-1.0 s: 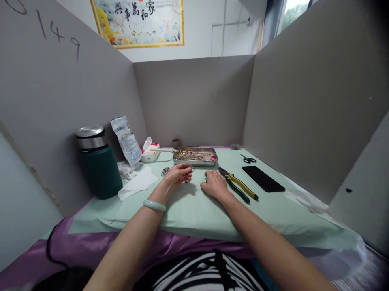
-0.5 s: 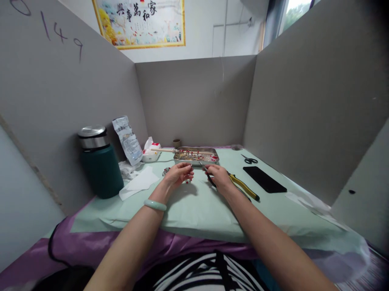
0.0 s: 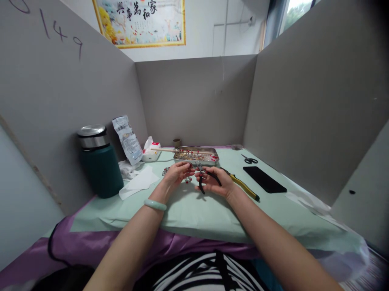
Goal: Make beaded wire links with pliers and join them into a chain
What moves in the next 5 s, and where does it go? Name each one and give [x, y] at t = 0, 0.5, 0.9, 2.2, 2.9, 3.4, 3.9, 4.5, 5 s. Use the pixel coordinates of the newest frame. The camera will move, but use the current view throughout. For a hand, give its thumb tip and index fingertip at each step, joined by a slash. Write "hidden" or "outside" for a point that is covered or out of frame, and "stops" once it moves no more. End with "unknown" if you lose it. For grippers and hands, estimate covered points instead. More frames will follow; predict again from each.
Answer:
right hand: [206, 171]/[200, 168] [202, 174]/[197, 173] [202, 175]/[196, 174] [200, 175]/[196, 175] [202, 174]/[197, 172] stops

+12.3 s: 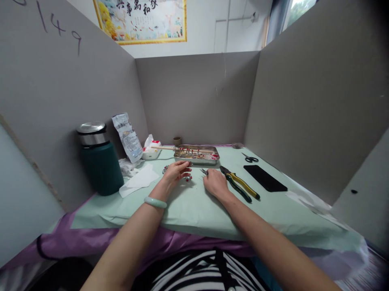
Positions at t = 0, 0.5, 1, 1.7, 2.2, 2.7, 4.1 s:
small black-handled pliers: [206, 174] [225, 182] stops
beaded wire link: [190, 164] [196, 168] [196, 169] [167, 168] hidden hidden hidden
beaded wire link: [188, 179] [188, 179] [188, 179] [188, 179] [188, 179] [189, 176] [198, 166]
left hand: [191, 163]/[189, 163] [195, 165]/[196, 169] [198, 170]/[197, 171] [169, 170]/[167, 171] [179, 170]/[181, 171] [189, 174]/[190, 174] [198, 166]/[197, 166]
right hand: [208, 177]/[206, 175] [198, 169]/[197, 172] [199, 170]/[198, 173] [202, 172]/[198, 174] [203, 171]/[200, 174] [202, 171]/[199, 174] [199, 168]/[199, 169]

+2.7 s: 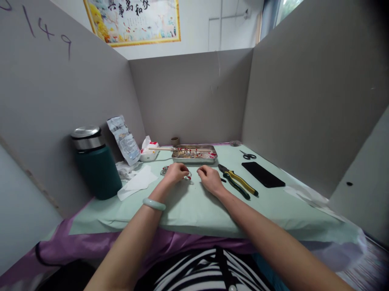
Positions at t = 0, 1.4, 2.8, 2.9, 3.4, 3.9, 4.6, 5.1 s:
beaded wire link: [187, 176] [195, 165] stops
left hand: [187, 174]/[188, 174] [195, 165]/[195, 166] [203, 173]/[201, 177] [203, 171]/[201, 175] [198, 168]/[197, 168] [199, 169]/[198, 170] [195, 168]/[196, 168] [196, 168]/[195, 167]
right hand: [199, 170]/[197, 174] [197, 168]/[196, 168] stops

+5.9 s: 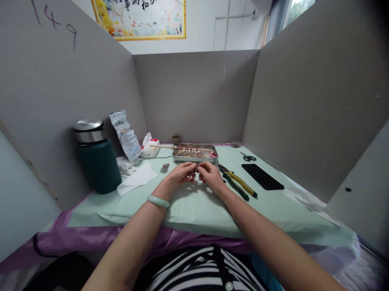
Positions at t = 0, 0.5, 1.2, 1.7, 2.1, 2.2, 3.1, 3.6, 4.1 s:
small black-handled pliers: [223, 180] [223, 180] [223, 180] [223, 180] [223, 180] [223, 180] [204, 177] [209, 166] [202, 167]
beaded wire link: [197, 165] [196, 166] [197, 164] [166, 167] [165, 166] hidden hidden hidden hidden
beaded wire link: hidden hidden hidden [188, 176] [188, 176] [188, 176] [192, 171] [191, 163] [187, 158]
left hand: [198, 165]/[197, 169] [197, 164]/[198, 170] [197, 163]/[196, 168] [166, 166]/[164, 166] [165, 168]/[162, 168] [171, 167]/[170, 167] [195, 170]/[191, 169] [193, 164]/[191, 164] [190, 162]/[186, 158]
right hand: [197, 167]/[198, 168] [197, 166]/[199, 168] [198, 165]/[199, 166] [200, 165]/[199, 168] [200, 166]/[199, 169] [201, 166]/[199, 168] [204, 179]/[204, 179] [218, 154]/[205, 162] [201, 172]/[197, 169]

